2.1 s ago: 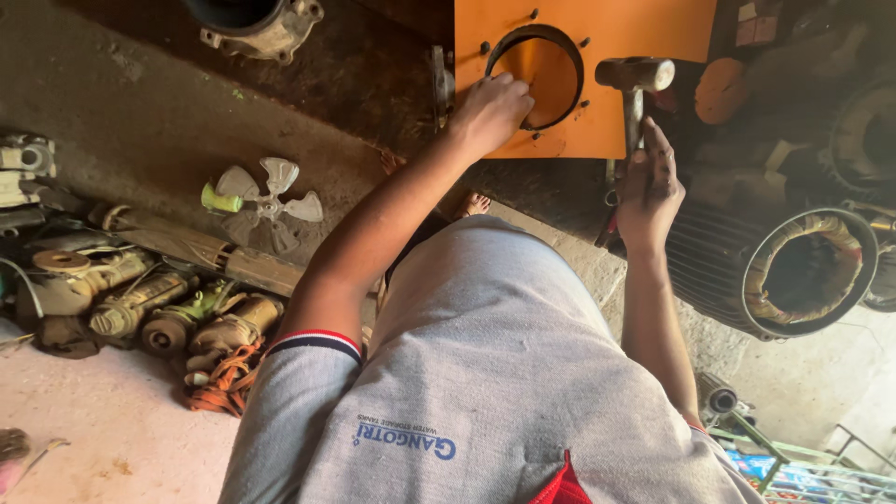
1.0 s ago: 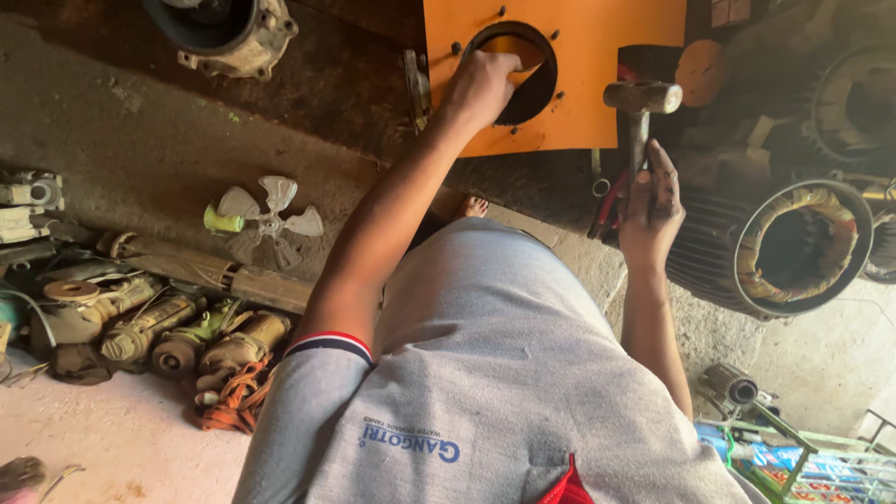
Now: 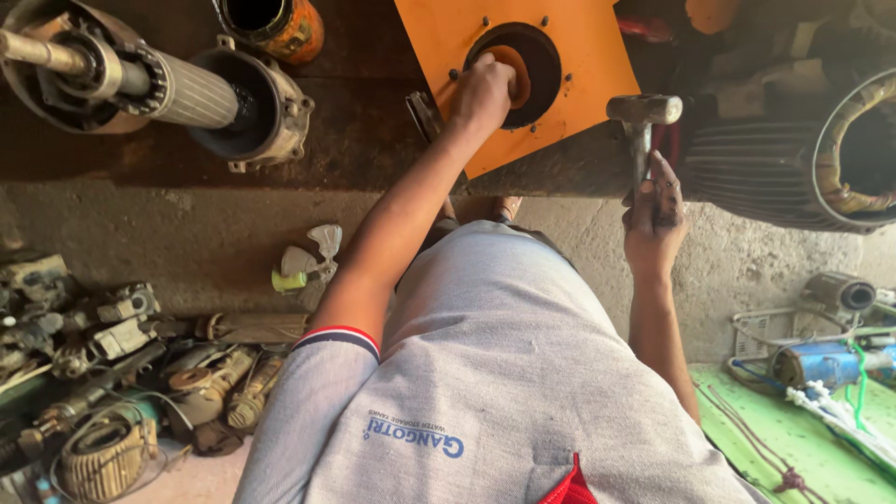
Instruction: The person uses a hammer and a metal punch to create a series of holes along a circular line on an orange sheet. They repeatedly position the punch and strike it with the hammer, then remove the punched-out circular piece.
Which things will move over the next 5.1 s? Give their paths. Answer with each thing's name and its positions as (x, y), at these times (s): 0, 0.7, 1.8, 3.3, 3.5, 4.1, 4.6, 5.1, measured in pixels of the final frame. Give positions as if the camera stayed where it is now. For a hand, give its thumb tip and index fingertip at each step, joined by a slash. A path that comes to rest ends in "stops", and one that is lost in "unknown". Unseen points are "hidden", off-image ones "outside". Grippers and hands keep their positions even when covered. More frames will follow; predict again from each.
metal hammer: (641, 133) (651, 141) (634, 138) (629, 121) (614, 126) (616, 132) (601, 133) (614, 132)
orange circular cut-out piece: (507, 76) (382, 95) stops
left hand: (501, 82)/(509, 87) (492, 106)/(500, 71) (561, 114)/(582, 74) (555, 111)/(560, 80) (555, 113)/(555, 84) (556, 110)/(557, 80) (556, 114)/(556, 85) (557, 118)/(556, 85)
right hand: (647, 184)/(656, 155) (635, 196)/(657, 163) (621, 189)/(638, 158) (617, 172)/(632, 141) (607, 176)/(619, 149) (604, 184)/(618, 156) (600, 177)/(614, 152) (601, 174)/(615, 151)

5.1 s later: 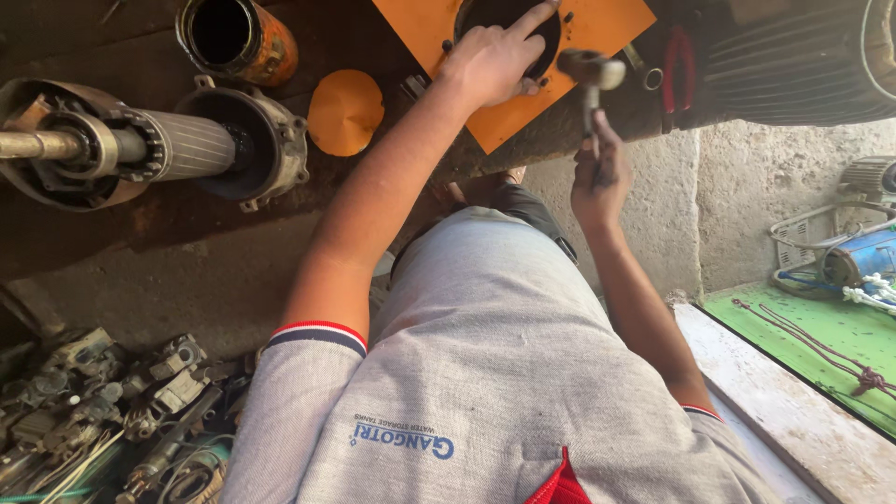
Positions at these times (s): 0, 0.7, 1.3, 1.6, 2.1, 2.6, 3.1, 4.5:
metal hammer: (591, 94) (590, 75) (598, 60) (598, 58) (597, 52) (619, 38) (603, 37) (597, 36)
left hand: (531, 89)/(522, 56) (530, 90)/(516, 58) (530, 92)/(516, 60) (529, 91)/(516, 59) (529, 90)/(514, 60) (527, 93)/(520, 51) (516, 103)/(542, 48) (527, 133)/(554, 83)
right hand: (586, 141)/(596, 113) (596, 131)/(602, 98) (605, 119)/(612, 82) (607, 117)/(612, 78) (610, 110)/(614, 73) (622, 102)/(628, 66) (624, 86)/(622, 55) (637, 72)/(625, 43)

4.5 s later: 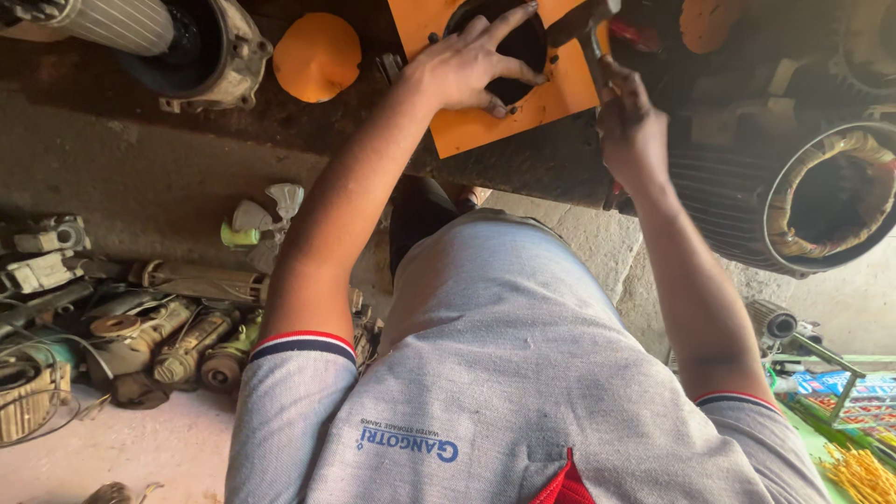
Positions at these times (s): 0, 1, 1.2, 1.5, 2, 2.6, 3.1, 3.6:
metal hammer: (591, 45) (620, 44) (602, 43) (607, 46) (607, 57) (600, 49) (615, 30) (606, 24)
left hand: (495, 117)/(537, 78) (500, 115)/(542, 77) (500, 115)/(540, 76) (499, 115)/(541, 79) (498, 114)/(543, 78) (501, 105)/(508, 83) (499, 118)/(490, 105) (501, 118)/(494, 106)
right hand: (613, 94)/(612, 63) (614, 106)/(620, 75) (606, 101)/(611, 72) (610, 108)/(614, 82) (617, 106)/(620, 78) (609, 103)/(613, 70) (622, 94)/(624, 54) (621, 87)/(619, 53)

